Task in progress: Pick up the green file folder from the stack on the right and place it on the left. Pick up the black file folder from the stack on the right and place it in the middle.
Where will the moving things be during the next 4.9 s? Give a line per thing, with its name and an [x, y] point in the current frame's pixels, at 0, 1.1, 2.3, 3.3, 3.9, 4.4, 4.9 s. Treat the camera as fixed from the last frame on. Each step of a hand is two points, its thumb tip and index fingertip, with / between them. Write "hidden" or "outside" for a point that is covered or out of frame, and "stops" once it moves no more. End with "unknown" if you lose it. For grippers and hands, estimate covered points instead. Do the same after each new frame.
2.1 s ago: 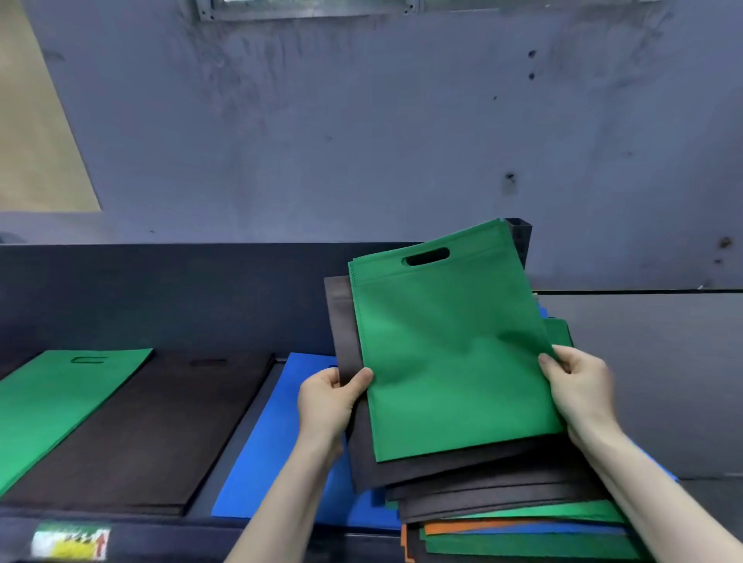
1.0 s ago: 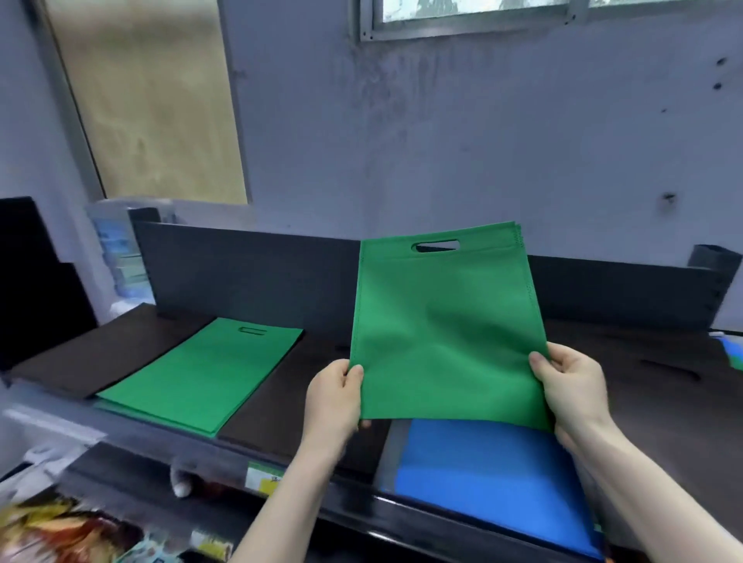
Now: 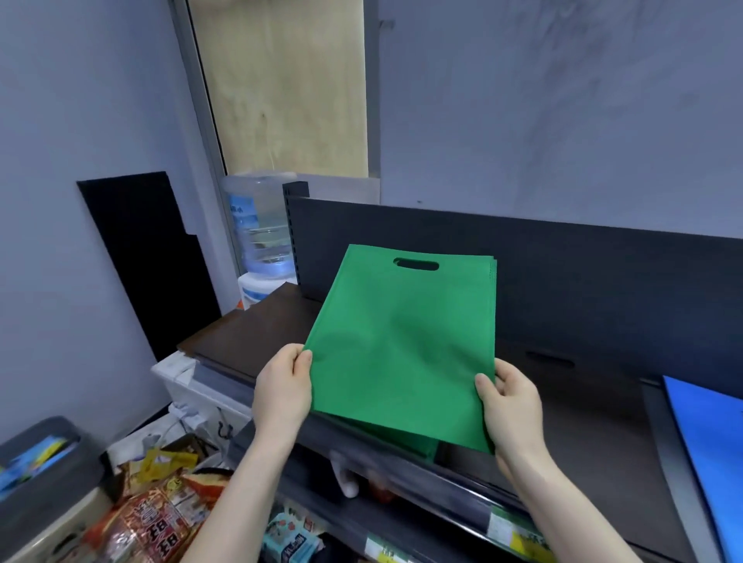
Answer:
bunch of green bags: [409, 340] [391, 371] [386, 366] stops
left hand: [302, 349]/[311, 367] [307, 358]/[312, 356] [608, 474]/[610, 441] outside outside outside outside
right hand: [479, 379]/[467, 358] [435, 399]/[431, 401] outside unknown

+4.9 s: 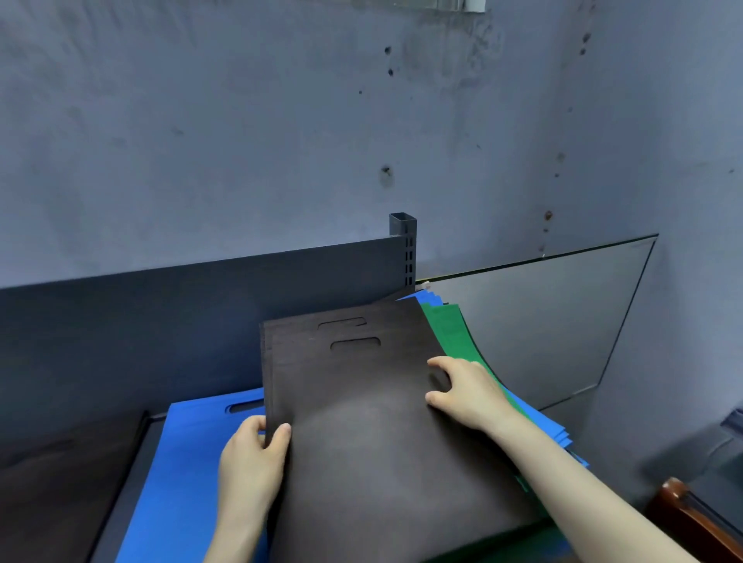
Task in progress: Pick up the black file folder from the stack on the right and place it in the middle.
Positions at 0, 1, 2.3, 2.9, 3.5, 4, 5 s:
bunch of black bags: [377, 430] [365, 415] [349, 397] [317, 391] [135, 509] outside [12, 528]
left hand: [284, 423]/[282, 427] [265, 418]/[266, 421] [261, 415]/[265, 405] [229, 462]/[229, 453] outside outside outside
right hand: [429, 392]/[430, 356] [425, 361]/[422, 336] [423, 383]/[412, 374] [397, 400]/[381, 375] [225, 494]/[197, 472] outside [59, 520]/[104, 467]

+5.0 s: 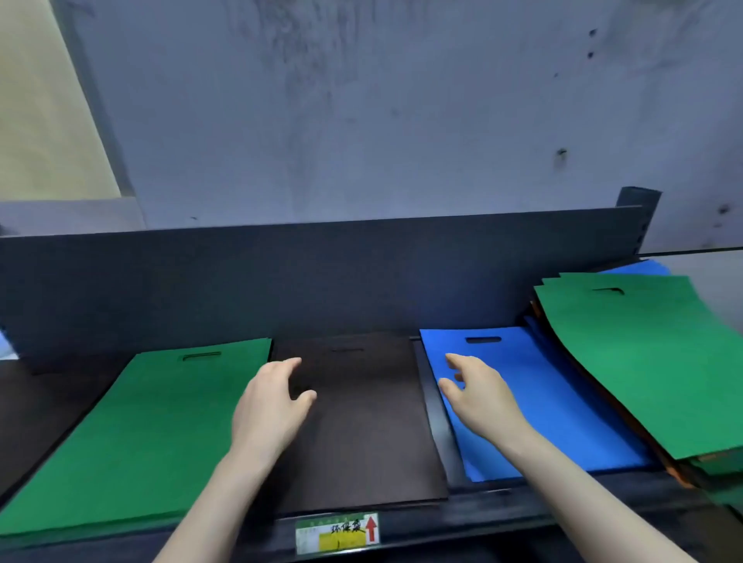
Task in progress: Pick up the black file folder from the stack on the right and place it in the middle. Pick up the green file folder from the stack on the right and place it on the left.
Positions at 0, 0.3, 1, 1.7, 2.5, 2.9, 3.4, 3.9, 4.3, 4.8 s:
bunch of green bags: [650, 354] [650, 354] [650, 354] [670, 371] [670, 369] [647, 366] [646, 370] [638, 346] [593, 318] [488, 360]
left hand: [310, 384]/[297, 351] [429, 357]/[417, 323] [609, 370]/[574, 342] [630, 373]/[643, 343] [627, 374]/[602, 341] [600, 367]/[592, 350] [589, 370]/[590, 343] [561, 354]/[568, 344] [531, 374]/[534, 371] [405, 420]/[411, 415]
right hand: [443, 376]/[448, 351] [534, 356]/[535, 324] outside outside outside [739, 341]/[729, 341] [713, 358]/[693, 333] [710, 347]/[695, 332] [679, 338]/[677, 314] [560, 370]/[556, 350]

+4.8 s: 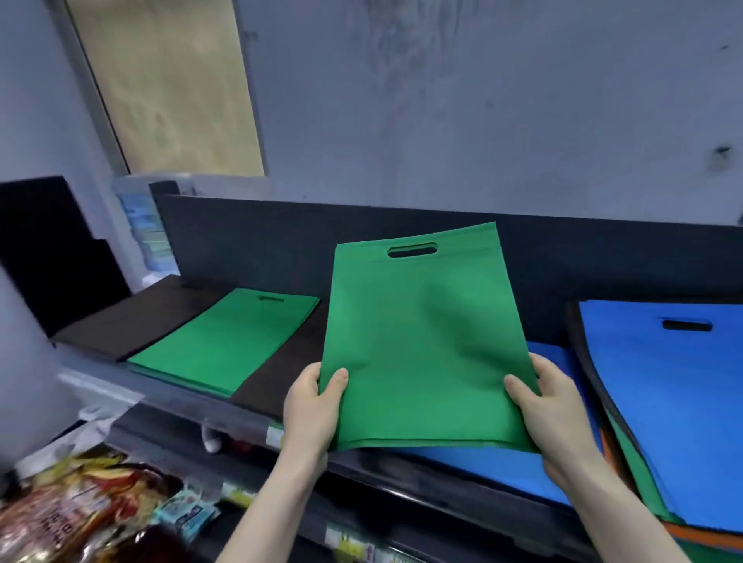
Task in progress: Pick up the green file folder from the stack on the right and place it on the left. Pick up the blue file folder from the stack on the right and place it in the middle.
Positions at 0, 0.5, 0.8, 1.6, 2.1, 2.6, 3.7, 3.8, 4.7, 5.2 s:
bunch of green bags: [424, 342] [307, 352] [260, 356] [260, 349] [276, 362] [288, 361] [288, 322] stops
bunch of blue bags: [679, 400] [679, 400] [679, 400] [679, 400] [679, 400] [679, 400] [679, 400] [679, 400] [679, 400] [719, 423]
left hand: [341, 370]/[347, 369] [158, 382]/[165, 374] [97, 376]/[101, 379] [134, 316]/[138, 323] [151, 331]/[160, 329] [151, 334]/[158, 330] [347, 435]/[369, 389] [386, 470]/[408, 417] [612, 417]/[614, 382] [634, 396]/[627, 387]
right hand: [506, 377]/[497, 353] [315, 391]/[305, 368] [254, 390]/[244, 369] [243, 350]/[246, 333] [249, 355]/[267, 346] [255, 353]/[271, 344] [436, 518]/[481, 470] outside/[539, 519] outside outside

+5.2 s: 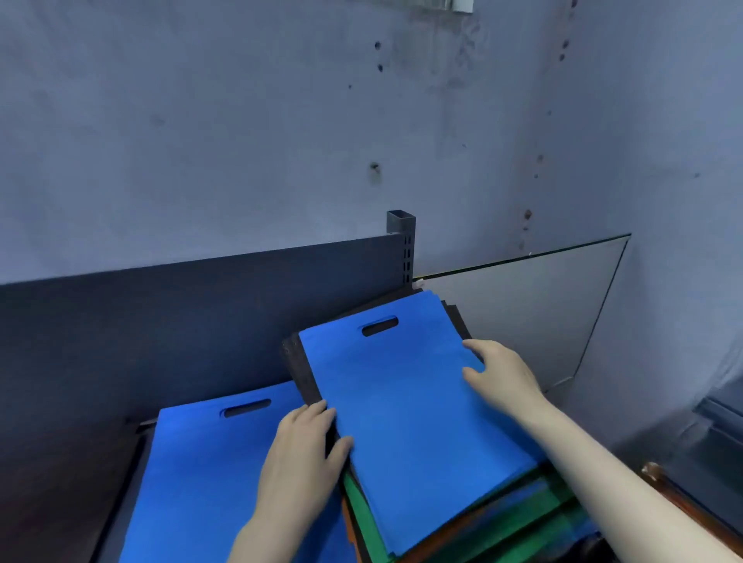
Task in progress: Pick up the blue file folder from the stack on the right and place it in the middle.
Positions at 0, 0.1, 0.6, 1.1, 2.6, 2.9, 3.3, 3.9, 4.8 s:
bunch of blue bags: [412, 412] [416, 409] [434, 400] [430, 356] [188, 458] [133, 476] [200, 531] [240, 510] [209, 526]
left hand: [351, 427]/[346, 416] [351, 418]/[347, 405] [365, 419]/[339, 389] [353, 397]/[343, 371] outside outside outside outside [332, 450]/[308, 429]
right hand: [471, 369]/[464, 340] [468, 363]/[463, 349] [476, 349]/[479, 352] [486, 319]/[478, 309] [311, 443]/[291, 423] [327, 421]/[313, 408] [344, 451]/[340, 447] [344, 454]/[344, 448] [457, 399]/[455, 362]

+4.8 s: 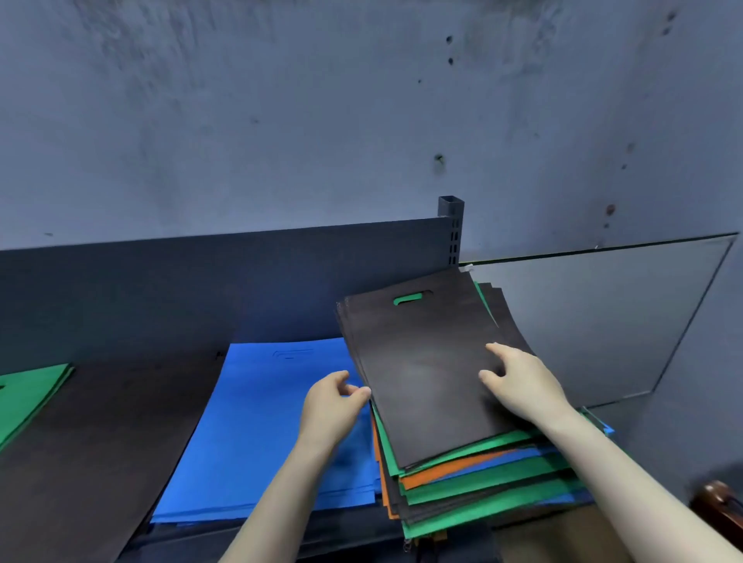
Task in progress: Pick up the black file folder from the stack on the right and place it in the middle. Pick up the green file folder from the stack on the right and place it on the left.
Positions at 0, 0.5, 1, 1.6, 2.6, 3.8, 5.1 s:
bunch of black bags: [432, 366] [440, 365] [423, 356] [393, 335] [102, 412] [116, 439] [116, 439]
bunch of green bags: hidden hidden [488, 420] [488, 420] [488, 420] [488, 420] [434, 374]
left hand: [366, 390]/[350, 374] [384, 382]/[382, 353] [354, 386]/[366, 355] [317, 423]/[326, 416] outside outside [385, 403]/[383, 389]
right hand: [483, 367]/[487, 336] [485, 378]/[488, 365] [503, 355]/[511, 330] [461, 349]/[456, 332] [166, 446]/[154, 423] [144, 464]/[160, 440] [507, 366]/[516, 343]

